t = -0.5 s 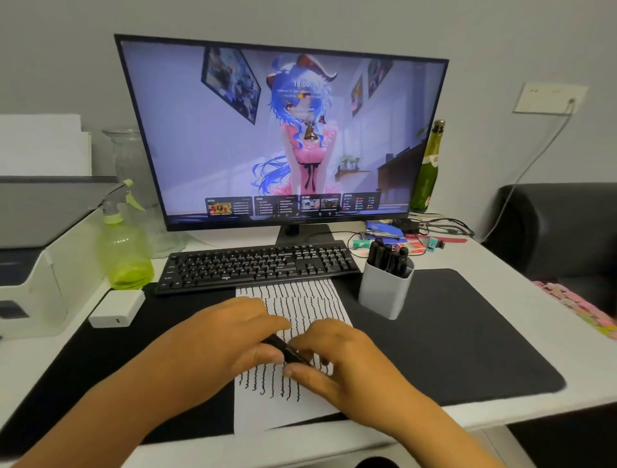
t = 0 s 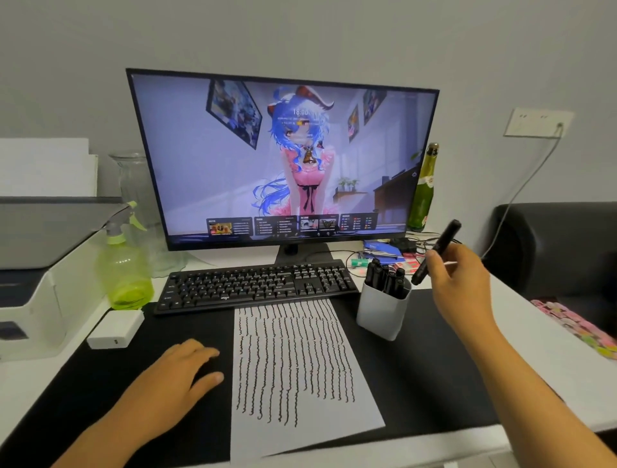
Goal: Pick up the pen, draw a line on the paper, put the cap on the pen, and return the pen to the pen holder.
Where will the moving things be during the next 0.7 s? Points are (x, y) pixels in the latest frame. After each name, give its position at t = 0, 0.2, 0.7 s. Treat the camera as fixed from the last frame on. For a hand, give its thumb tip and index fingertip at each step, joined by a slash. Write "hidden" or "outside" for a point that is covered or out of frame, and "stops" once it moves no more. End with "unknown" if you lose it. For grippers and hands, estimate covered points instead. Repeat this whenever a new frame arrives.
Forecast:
black marker pen: (436, 252) (420, 256) (406, 274)
right hand: (431, 250)/(433, 249) (414, 255)/(417, 257) (408, 273)/(403, 286)

